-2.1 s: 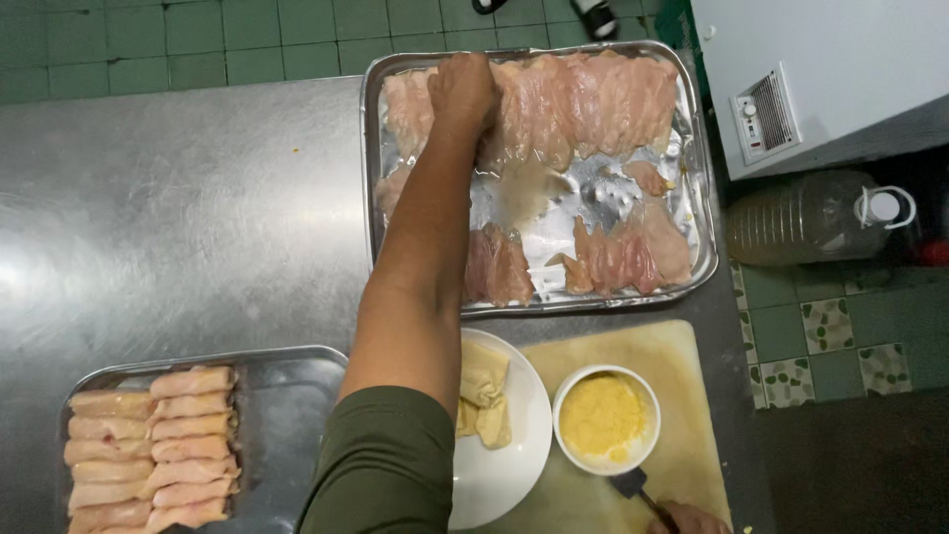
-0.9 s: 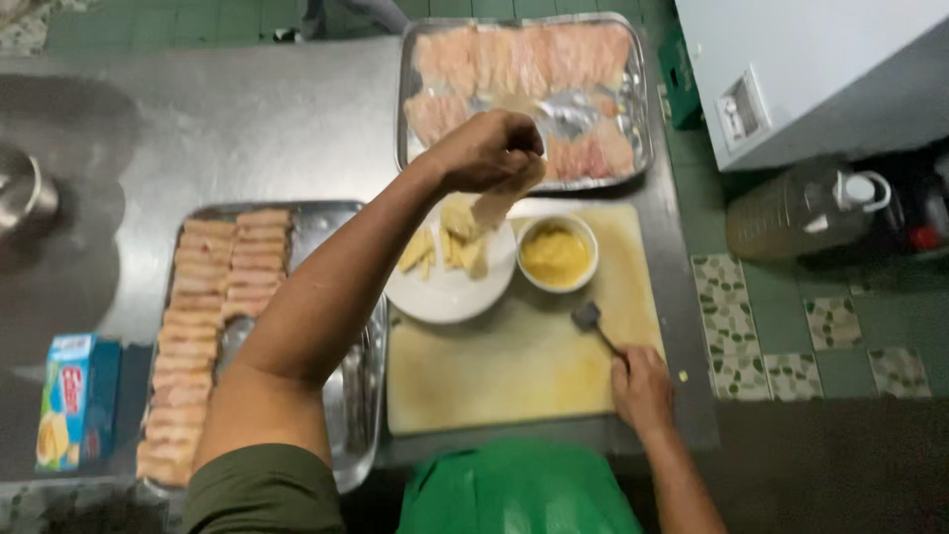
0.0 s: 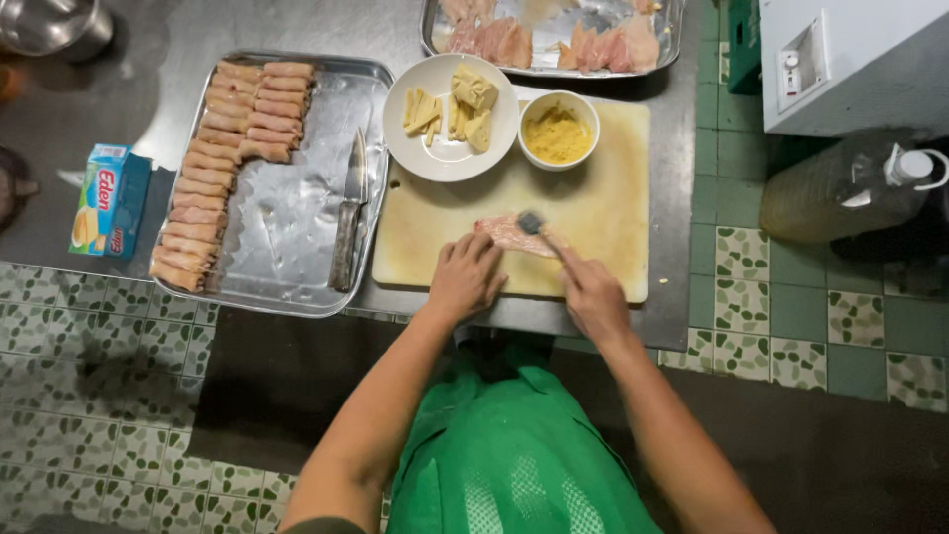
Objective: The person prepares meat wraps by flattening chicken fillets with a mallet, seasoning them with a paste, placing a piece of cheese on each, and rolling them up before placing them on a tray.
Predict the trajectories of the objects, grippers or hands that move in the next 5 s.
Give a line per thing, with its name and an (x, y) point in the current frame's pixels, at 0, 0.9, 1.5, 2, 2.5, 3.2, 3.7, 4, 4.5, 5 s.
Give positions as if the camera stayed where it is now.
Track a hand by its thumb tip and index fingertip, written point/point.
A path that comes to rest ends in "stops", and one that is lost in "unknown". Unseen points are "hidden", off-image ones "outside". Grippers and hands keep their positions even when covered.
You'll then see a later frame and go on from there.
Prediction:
metal meat mallet: (550, 245) (508, 241) (559, 220) (574, 244) (577, 267) (583, 309) (579, 306) (590, 322) (594, 312) (588, 320)
large chicken fillet: (516, 236) (527, 232) (522, 221) (525, 211) (512, 212) stops
small chicken scrap: (566, 56) (566, 56) (566, 56) (566, 56) (566, 56) (564, 24) (546, 3) (537, 12) (523, 27) (523, 27)
small pink chicken slice: (583, 49) (583, 49) (583, 49) (583, 49) (583, 49) (583, 49) (583, 49) (583, 49) (597, 28) (576, 18)
left hand: (503, 276)/(496, 246) (472, 266)/(471, 252) (522, 268)/(521, 228) (510, 256)/(513, 233) (535, 45)/(543, 42) (557, 15)/(556, 26) outside/(554, 1) (534, 49)/(536, 42) (604, 40)/(599, 36) outside
right hand: (570, 271)/(568, 246) (534, 270)/(520, 250) (573, 256)/(565, 230) (580, 283)/(581, 262) (571, 291)/(586, 275) (572, 332)/(588, 323) (568, 329)/(586, 319) (574, 345)/(591, 340) (577, 337)/(596, 328) (572, 342)/(590, 337)

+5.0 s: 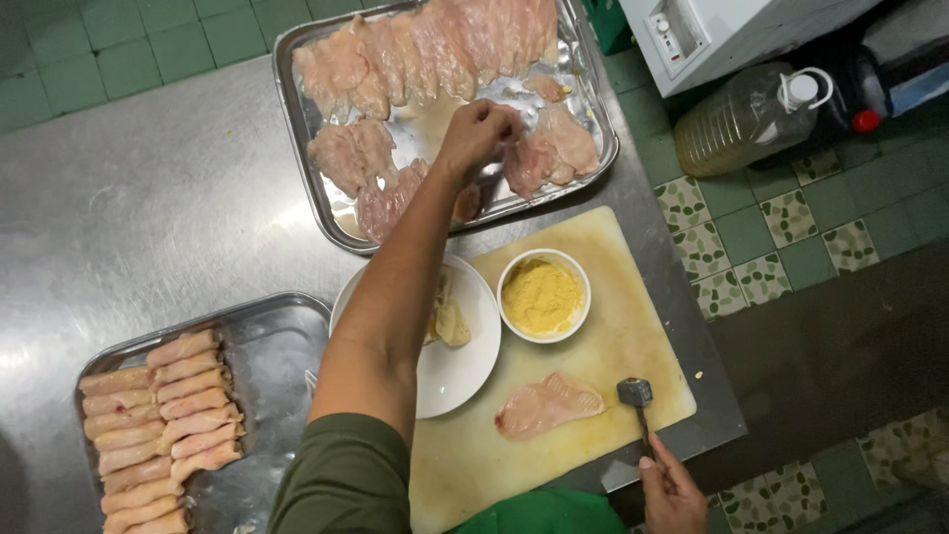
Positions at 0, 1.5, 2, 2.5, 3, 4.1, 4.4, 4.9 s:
metal meat mallet: (644, 424) (684, 414) (624, 421) (580, 409) (580, 388) (594, 408) (614, 400) (625, 403)
large chicken fillet: (549, 406) (549, 406) (564, 398) (554, 399) (559, 388) (552, 379) (557, 367) (556, 371)
small pink chicken slice: (515, 154) (570, 375) (554, 374) stops
left hand: (508, 111)/(512, 121) (564, 367)/(552, 356) (538, 394)/(528, 384) (535, 413)/(530, 400) (552, 416)/(536, 385) (582, 432)/(525, 377) (599, 432)/(541, 370) (607, 441)/(545, 386)
right hand: (644, 460)/(653, 440) (689, 446)/(691, 418) (642, 438)/(635, 418) (608, 421)/(595, 404) (605, 403)/(594, 385) (619, 423)/(603, 403) (636, 413)/(622, 396) (643, 415)/(629, 396)

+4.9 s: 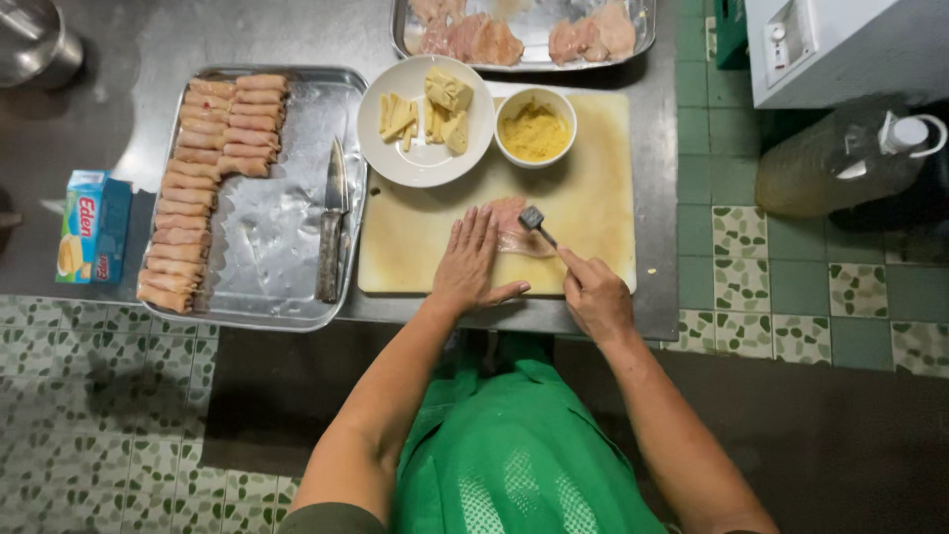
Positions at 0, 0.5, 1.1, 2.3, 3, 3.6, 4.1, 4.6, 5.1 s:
metal meat mallet: (550, 240) (563, 252) (592, 197) stops
large chicken fillet: (517, 239) (500, 226) (514, 226) (514, 226) (514, 226) (514, 226) (510, 215) (496, 216) (493, 212)
left hand: (528, 288)/(493, 214) (524, 296)/(500, 225) (452, 240)/(426, 195) (446, 231)/(424, 196) (434, 238)/(416, 202) (429, 236)/(411, 202) (441, 249)/(441, 208) (448, 251)/(446, 203) (444, 228)/(424, 192)
right hand: (568, 272)/(560, 248) (573, 286)/(569, 261) (594, 218)/(596, 201) (513, 136)/(519, 130) (518, 210)/(525, 203) (466, 226)/(468, 223) (531, 217)/(537, 211) (497, 197)/(501, 189) (499, 238)/(498, 219)

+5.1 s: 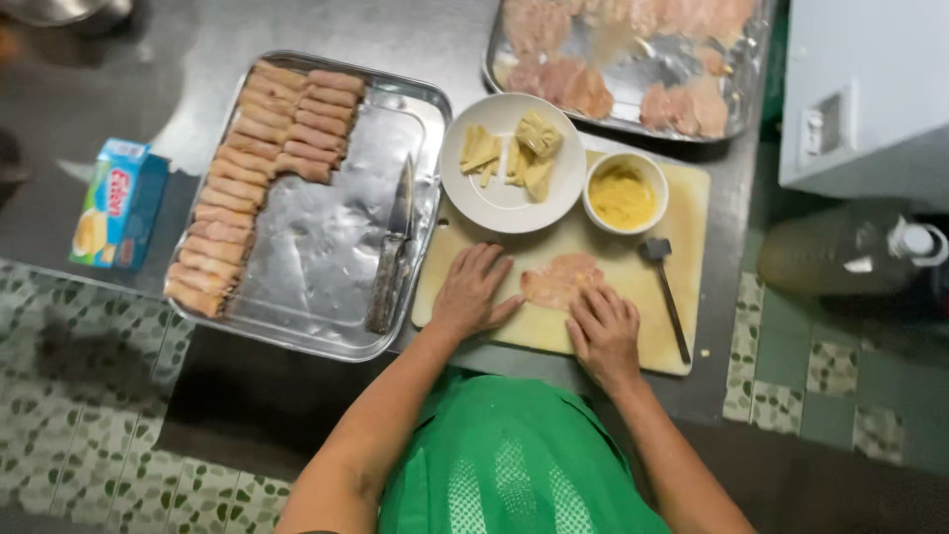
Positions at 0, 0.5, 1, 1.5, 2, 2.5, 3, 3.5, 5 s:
large chicken fillet: (562, 285) (564, 288) (564, 288) (564, 288) (570, 286) (561, 299) (596, 299) (582, 301) (574, 290)
cheese stick: hidden (493, 172) (525, 187) (567, 294) (567, 291) (569, 300) (571, 308) (571, 308) hidden
left hand: (519, 296)/(506, 255) (522, 290)/(508, 253) (515, 288)/(501, 254) (510, 288)/(506, 262) (545, 298)/(532, 296) (553, 303)/(546, 301) (575, 313)/(574, 300) (562, 310)/(568, 288) (551, 297)/(564, 285)
right hand: (574, 320)/(578, 302) (495, 172)/(488, 156) (524, 195)/(526, 186) (573, 303)/(578, 294) (582, 304)/(586, 291) (559, 294)/(544, 285) (615, 290)/(608, 278) (629, 347)/(634, 328) (654, 319)/(659, 308)

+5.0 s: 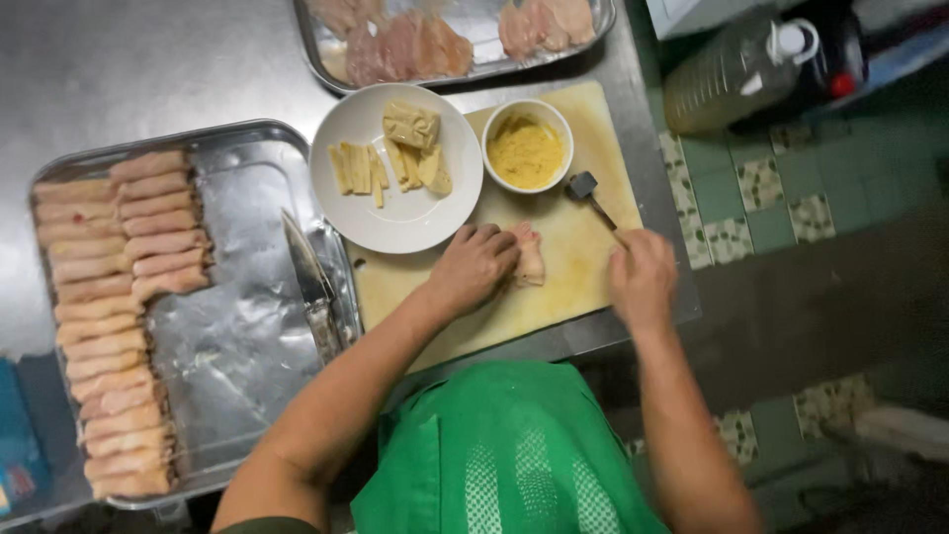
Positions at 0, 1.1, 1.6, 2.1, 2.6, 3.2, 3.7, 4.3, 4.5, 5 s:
metal meat mallet: (603, 215) (565, 260) (546, 262) (584, 295) (606, 202) (607, 211) stops
large chicken fillet: (525, 258) (540, 276) (548, 270) (531, 275) (527, 264) (523, 256) (514, 255) (514, 255) (510, 253) (511, 243)
left hand: (506, 274)/(512, 255) (568, 331)/(548, 301) (550, 340)/(529, 318) (518, 320)/(514, 304) (524, 295)/(515, 296) (515, 271)/(500, 267) (503, 274)/(496, 269) (500, 277)/(496, 268) (498, 263)/(490, 257) (497, 268)/(496, 252)
right hand: (611, 249)/(612, 235) (598, 272)/(586, 260) (575, 268)/(561, 260) (614, 305)/(601, 292) (626, 222)/(619, 206) (531, 279)/(531, 266) (530, 266)/(532, 259) (528, 280)/(530, 258) (528, 267)/(526, 254) (525, 263)/(526, 243)

